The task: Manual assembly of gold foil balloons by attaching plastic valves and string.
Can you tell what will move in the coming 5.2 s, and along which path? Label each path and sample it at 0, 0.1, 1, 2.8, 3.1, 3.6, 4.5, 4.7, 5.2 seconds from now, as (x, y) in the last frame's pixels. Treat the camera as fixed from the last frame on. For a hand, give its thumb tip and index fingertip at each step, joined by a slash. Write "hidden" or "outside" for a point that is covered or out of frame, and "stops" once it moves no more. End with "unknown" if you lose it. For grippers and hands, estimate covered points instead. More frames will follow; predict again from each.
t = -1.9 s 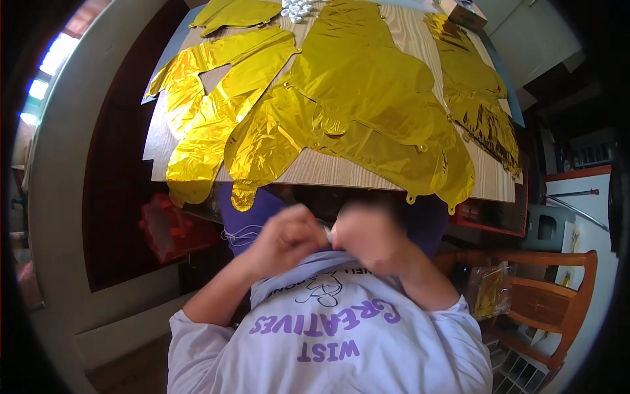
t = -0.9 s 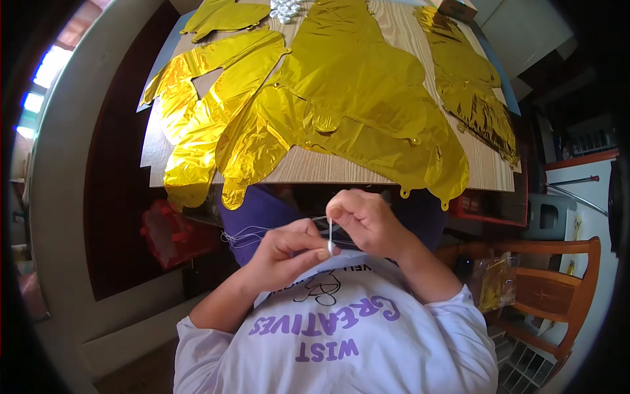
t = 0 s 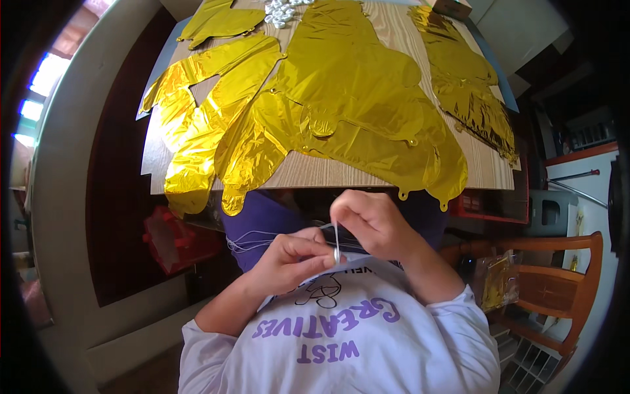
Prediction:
white string coil: (337, 254) (313, 237) (328, 241) (334, 242) (339, 245) (316, 220) (316, 226) (320, 221) (330, 265)
left hand: (326, 255)/(335, 251) (316, 245)/(326, 244) (326, 247)/(333, 239) (330, 250)/(338, 245) (330, 247)/(338, 243) (316, 230)/(326, 225) (305, 230)/(319, 227) (315, 227)/(327, 222) (323, 267)/(331, 268)
right hand: (333, 232)/(337, 233) (325, 244)/(329, 244) (334, 226)/(337, 230) (340, 215)/(341, 220) (341, 229)/(339, 233) (327, 255)/(330, 258) (323, 235)/(322, 225) (329, 235)/(332, 229) (334, 270)/(335, 258)

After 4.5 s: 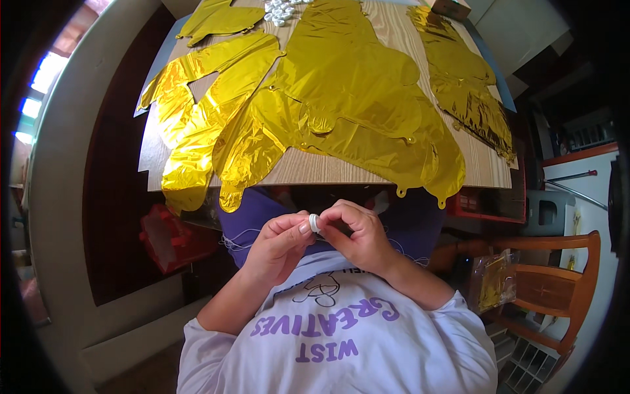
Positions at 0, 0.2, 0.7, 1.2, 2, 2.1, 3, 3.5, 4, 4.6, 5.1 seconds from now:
white string coil: (314, 223) (318, 218) (329, 262) (328, 149) (318, 21) (321, 28) (301, 24) hidden hidden hidden hidden
white string coil: hidden hidden hidden hidden hidden hidden hidden hidden (306, 231) (306, 226) (324, 241)
left hand: (303, 227)/(317, 224) (314, 224)/(325, 219) (321, 264)/(330, 265) (291, 222)/(309, 205) (281, 244)/(292, 238) (279, 243)/(289, 237) (286, 245)/(295, 239) (280, 243)/(288, 237) (266, 242)/(267, 231) (281, 239)/(280, 226) (311, 243)/(313, 238)
right hand: (321, 231)/(320, 222) (327, 232)/(331, 226) (332, 267)/(333, 255) (330, 144)/(337, 139) (313, 15)/(314, 17) (324, 25)/(324, 25) (303, 20)/(306, 11) (326, 22)/(327, 19) (353, 239)/(354, 233) (325, 219)/(326, 221) (326, 246)/(305, 212)

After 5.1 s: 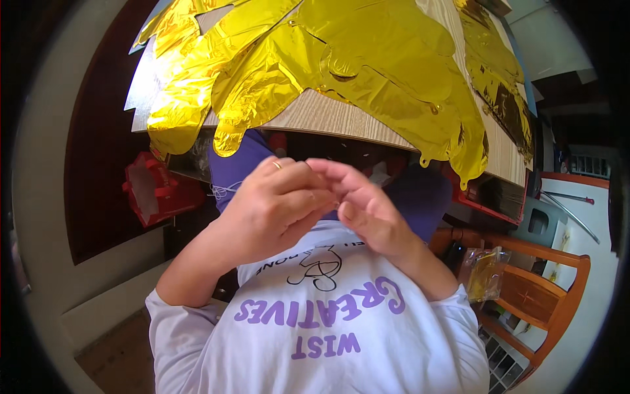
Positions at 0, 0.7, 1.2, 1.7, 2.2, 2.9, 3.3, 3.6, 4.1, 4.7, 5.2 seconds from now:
white string coil: (336, 203) (326, 213) (277, 184) (333, 241) (256, 132) (269, 27) (305, 45) (393, 103) (434, 184) (425, 154) (382, 68)
left hand: (319, 204)/(324, 198) (307, 217)/(316, 216) (282, 211)/(290, 204) (304, 229)/(321, 227) (249, 173)/(263, 140) (263, 51)/(278, 36) (310, 74)/(323, 61) (400, 130)/(418, 115) (418, 181)/(431, 176) (407, 137)/(420, 135) (379, 91)/(385, 93)
right hand: (340, 209)/(316, 166) (327, 210)/(336, 206) (305, 232)/(313, 229) (321, 217)/(334, 213) (302, 201)/(317, 196) (287, 82)/(302, 103) (360, 146)/(374, 147) (404, 171)/(409, 170) (439, 129)/(438, 148) (420, 116)/(426, 130) (420, 132)/(417, 144)

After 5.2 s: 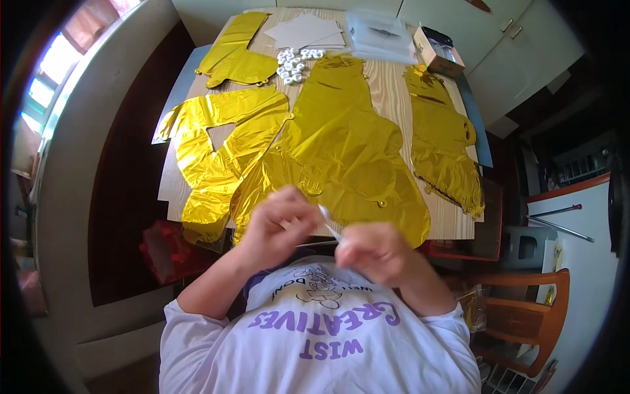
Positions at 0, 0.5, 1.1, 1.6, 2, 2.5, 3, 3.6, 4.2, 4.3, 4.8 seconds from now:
white string coil: (324, 212) (325, 222) (327, 221) (321, 207) (333, 223) (312, 200) (314, 195) (324, 225) (321, 213) (319, 215) (326, 242)
left hand: (322, 226)/(327, 224) (327, 235)/(334, 231) (324, 228)/(334, 225) (320, 219)/(325, 215) (324, 224)/(330, 223) (311, 204)/(321, 203) (309, 200)/(320, 198) (313, 225)/(323, 228) (318, 222)/(324, 218) (321, 225)/(324, 222) (324, 249)/(324, 248)
right hand: (338, 250)/(342, 252) (331, 233)/(338, 238) (325, 224)/(331, 229) (326, 229)/(330, 235) (329, 212)/(335, 219) (316, 217)/(321, 223) (320, 209)/(324, 212) (325, 216)/(322, 206) (331, 217)/(334, 215) (331, 219)/(334, 216) (329, 249)/(326, 239)

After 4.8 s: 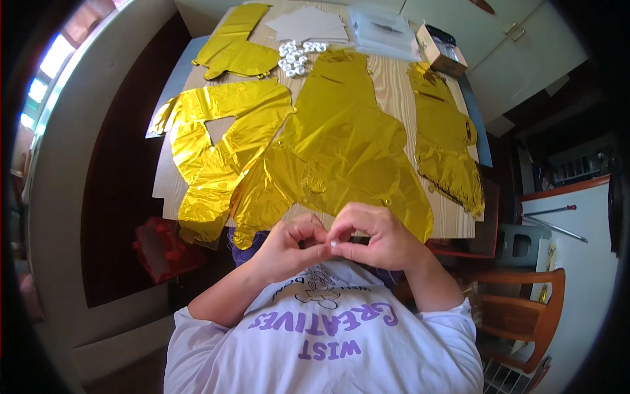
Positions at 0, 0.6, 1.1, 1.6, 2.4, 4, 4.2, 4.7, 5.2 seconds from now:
white string coil: (334, 243) (317, 126) (310, 79) (317, 63) hidden hidden hidden hidden hidden
white string coil: hidden hidden hidden hidden (284, 262) hidden (329, 251) (327, 251) (305, 243)
left hand: (331, 250)/(330, 249) (301, 211)/(315, 203) (251, 219)/(260, 210) (243, 224)/(250, 212) (258, 264)/(263, 252) (337, 271)/(341, 265) (316, 259)/(322, 252) (312, 255)/(323, 251) (305, 258)/(315, 256)
right hand: (337, 250)/(335, 241) (316, 205)/(323, 200) (308, 75)/(313, 80) (321, 57)/(321, 60) (310, 257)/(308, 251) (352, 265)/(335, 226) (333, 255)/(326, 257) (328, 261)/(335, 258) (313, 264)/(320, 262)

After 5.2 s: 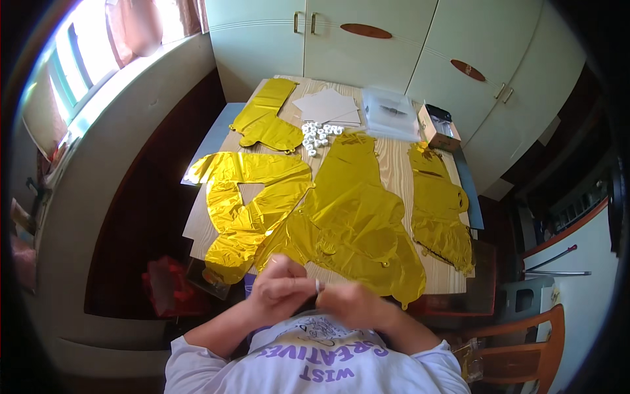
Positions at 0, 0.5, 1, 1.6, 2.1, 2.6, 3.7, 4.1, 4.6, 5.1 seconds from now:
white string coil: (318, 287) (334, 303) (336, 292) (339, 292) (328, 260) (320, 263) (336, 292) (314, 255) (331, 285) (325, 268)
left hand: (316, 299)/(325, 296) (321, 303)/(329, 297) (322, 288)/(328, 285) (324, 291)/(332, 287) (324, 280)/(331, 275) (323, 282)/(331, 276) (328, 296)/(335, 292) (317, 269)/(324, 267) (325, 287)/(332, 283) (320, 274)/(326, 272)
right hand: (323, 302)/(328, 302) (337, 288)/(340, 288) (334, 282)/(339, 282) (337, 270)/(338, 274) (333, 294)/(339, 297) (327, 289)/(331, 290) (332, 278)/(335, 282) (323, 289)/(326, 292) (328, 271)/(331, 275) (327, 281)/(330, 286)

